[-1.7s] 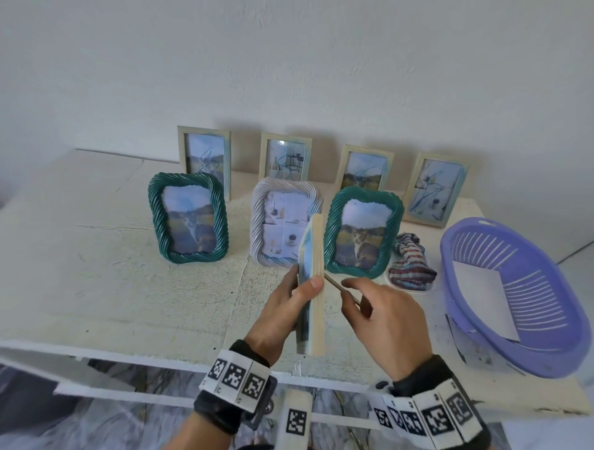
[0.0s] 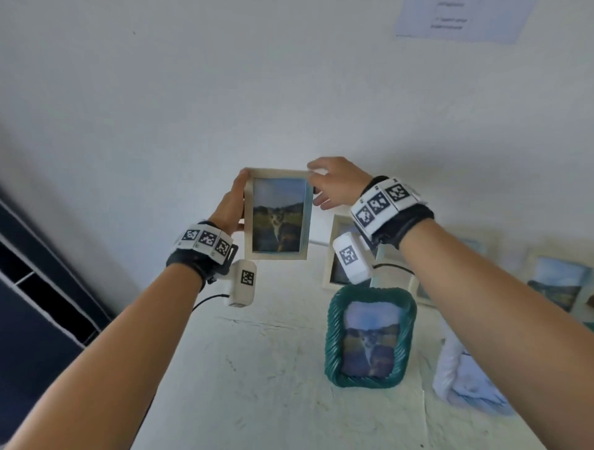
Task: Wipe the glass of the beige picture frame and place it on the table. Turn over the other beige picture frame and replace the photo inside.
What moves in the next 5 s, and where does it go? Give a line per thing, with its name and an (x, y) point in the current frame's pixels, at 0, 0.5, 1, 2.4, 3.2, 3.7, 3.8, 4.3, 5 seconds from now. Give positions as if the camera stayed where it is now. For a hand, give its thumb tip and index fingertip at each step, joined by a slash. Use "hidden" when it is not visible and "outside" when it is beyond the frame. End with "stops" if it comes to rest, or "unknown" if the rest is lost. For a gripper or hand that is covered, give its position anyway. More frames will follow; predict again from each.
beige picture frame: (278, 214) (273, 245) stops
beige picture frame with scribbled glass: (351, 254) (351, 254) (351, 254) (522, 260) outside outside outside outside outside
dog photo: (349, 258) (349, 258) (349, 258) (529, 262) outside outside hidden hidden hidden
left hand: (245, 168)/(266, 191) (248, 210)/(265, 229) (263, 187)/(266, 184) (466, 189)/(464, 187) outside/(511, 420) outside outside outside outside
right hand: (311, 176)/(308, 167) (296, 213)/(297, 217) (334, 187)/(325, 183) outside/(591, 193) outside outside outside outside outside

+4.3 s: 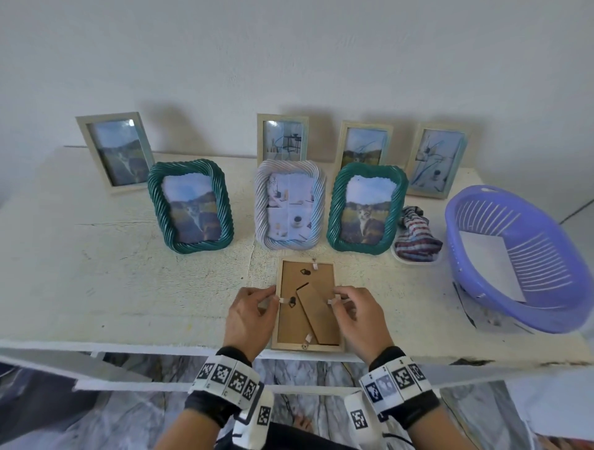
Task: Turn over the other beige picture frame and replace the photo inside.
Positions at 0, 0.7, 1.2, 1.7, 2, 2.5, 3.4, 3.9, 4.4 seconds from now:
brown frame backing board: (307, 304) (309, 305) (311, 307) (311, 307) (311, 306) (309, 306) (309, 306) (352, 306) (376, 313)
left hand: (275, 294)/(273, 284) (283, 292)/(276, 295) (287, 301)/(278, 289) (286, 302)/(278, 289) (287, 301)/(278, 288) (287, 301)/(279, 287) (281, 304)/(279, 288) stops
right hand: (334, 300)/(330, 290) (334, 309)/(334, 294) (318, 267)/(325, 259) (321, 260)/(326, 263) (320, 262)/(321, 257) (310, 355)/(317, 354) (311, 333)/(317, 319) (355, 325)/(357, 309) (373, 329)/(378, 318)

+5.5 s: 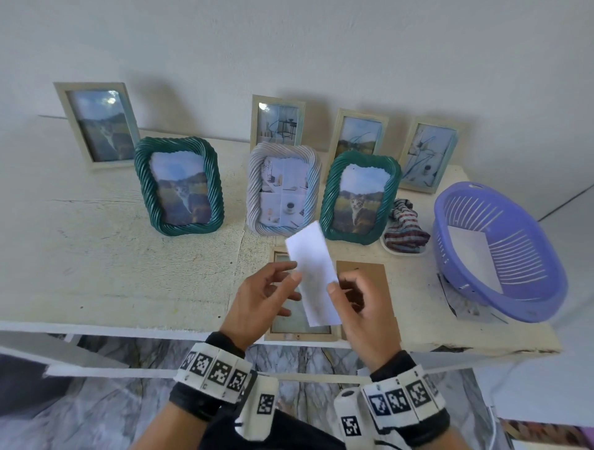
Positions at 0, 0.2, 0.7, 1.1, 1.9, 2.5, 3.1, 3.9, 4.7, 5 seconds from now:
dog photo: (314, 275) (300, 282) (296, 288) (390, 309) (455, 316) (482, 311) (477, 313) stops
white still-life photo print: (474, 259) (474, 259) (474, 259) (474, 259) (474, 259) (474, 259) (474, 259) (471, 258) (564, 194) (399, 218)
purple plastic basket: (499, 251) (499, 251) (499, 251) (499, 251) (528, 244) (518, 247) (517, 249) (509, 248) (500, 252) (500, 252)
left hand: (300, 271)/(297, 264) (294, 272)/(299, 269) (274, 281)/(284, 275) (319, 277)/(326, 269) (466, 264)/(463, 252) (451, 264)/(457, 251) (462, 277)/(455, 257) (473, 279)/(457, 255) (447, 219)/(440, 199) (330, 235)/(336, 231)
right hand: (330, 284)/(332, 288) (313, 297)/(307, 291) (335, 310)/(331, 309) (431, 334)/(426, 335) (495, 339)/(492, 342) (519, 315)/(525, 323) outside (459, 260)/(454, 233) (511, 170)/(500, 156) (395, 215)/(399, 188)

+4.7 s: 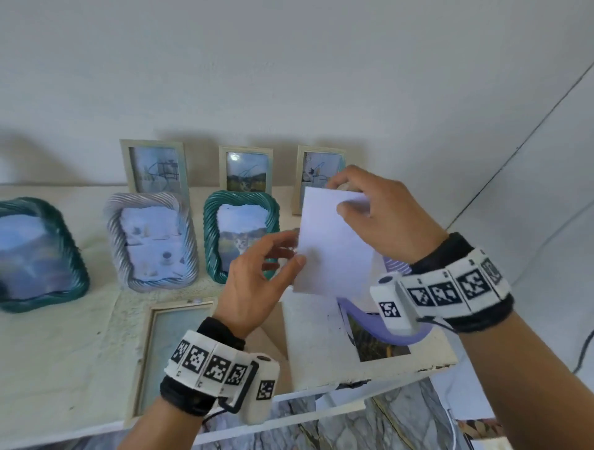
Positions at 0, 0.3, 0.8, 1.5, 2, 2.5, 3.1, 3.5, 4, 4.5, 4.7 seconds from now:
brown frame backing board: (263, 348) (263, 348) (263, 348) (263, 348) (261, 347) (183, 357) (181, 354) (175, 356) stops
white still-life photo print: (334, 243) (149, 299) (92, 378) (20, 403) outside outside hidden hidden hidden hidden hidden
left hand: (297, 259)/(296, 237) (180, 294)/(186, 288) (135, 357)/(133, 335) (138, 368)/(139, 344) (139, 368)/(139, 343) (138, 368)/(139, 344) (132, 372)/(139, 343) (134, 370)/(139, 342) (129, 370)/(145, 351) (127, 369)/(150, 347) (125, 371)/(144, 338)
right hand: (344, 203)/(332, 191) (245, 262)/(247, 232) (214, 350)/(207, 325) (196, 354)/(201, 344) (251, 351)/(268, 328) (167, 359)/(191, 336) (204, 351)/(201, 336) (213, 354)/(212, 348) (207, 347)/(218, 344) (206, 338)/(211, 330) (209, 318)/(198, 293)

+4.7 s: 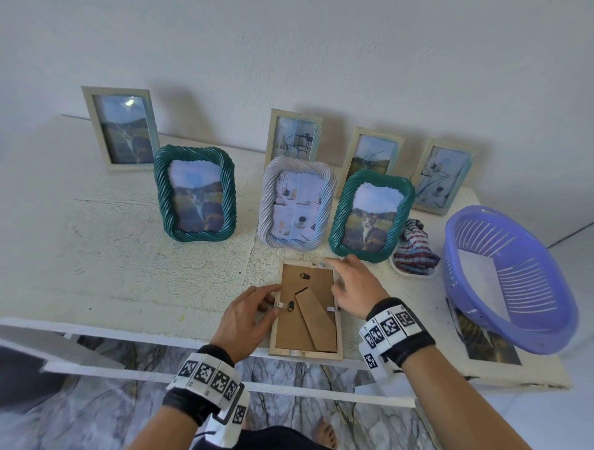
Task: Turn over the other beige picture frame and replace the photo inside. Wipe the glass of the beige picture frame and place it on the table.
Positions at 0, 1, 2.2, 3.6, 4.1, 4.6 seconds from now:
beige picture frame with scribbled glass: (306, 309) (306, 309) (304, 310) (344, 296) (310, 293) (310, 294)
white still-life photo print: hidden hidden hidden (379, 296) (332, 288) (323, 284)
striped cloth: (415, 249) (415, 249) (415, 249) (415, 249) (411, 236) (405, 279)
left hand: (278, 308)/(282, 286) (279, 307)/(282, 285) (278, 307)/(279, 282) (307, 276)/(308, 250) (274, 270)/(276, 243) (278, 264)/(275, 236)
right hand: (334, 282)/(324, 259) (333, 295)/(314, 270) (300, 332)/(319, 285) (401, 275)/(398, 261) (404, 247)/(405, 229) (412, 275)/(411, 259)

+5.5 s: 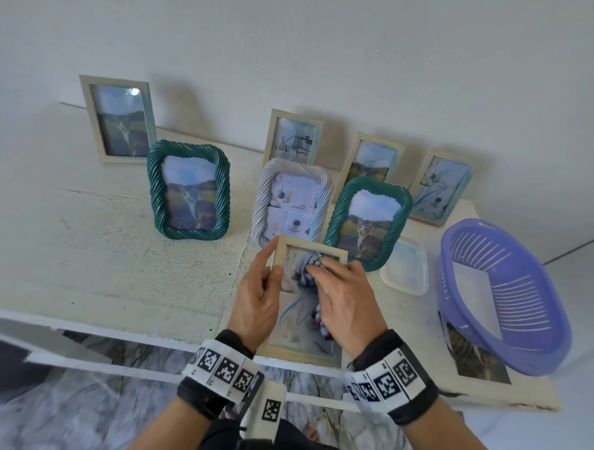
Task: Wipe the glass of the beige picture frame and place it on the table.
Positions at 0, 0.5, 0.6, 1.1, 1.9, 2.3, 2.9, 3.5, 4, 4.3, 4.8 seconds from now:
beige picture frame with scribbled glass: (304, 302) (307, 299) (301, 299) (298, 305) (291, 305) (291, 301) (287, 306) (298, 302) (292, 300) (288, 300) (294, 300)
white still-life photo print: (304, 302) (307, 299) (301, 299) (298, 305) (291, 305) (291, 301) (287, 306) (298, 302) (292, 300) (288, 300) (294, 300)
striped cloth: (314, 283) (315, 277) (307, 291) (306, 299) (301, 304) (303, 291) (303, 318) (317, 293) (309, 293) (294, 323) (311, 294)
left hand: (277, 265)/(275, 236) (278, 266)/(277, 235) (273, 264)/(272, 234) (270, 269)/(269, 238) (260, 271)/(259, 239) (259, 266)/(257, 234) (256, 267)/(255, 237) (265, 264)/(265, 233) (260, 263)/(259, 233) (258, 263)/(257, 233) (263, 263)/(260, 232)
right hand: (321, 304)/(310, 275) (324, 301)/(311, 270) (317, 304)/(300, 286) (318, 315)/(299, 300) (310, 320)/(288, 307) (314, 312)/(292, 293) (321, 336)/(301, 332) (338, 310)/(320, 308) (325, 314)/(306, 305) (308, 337)/(293, 341) (322, 311)/(307, 306)

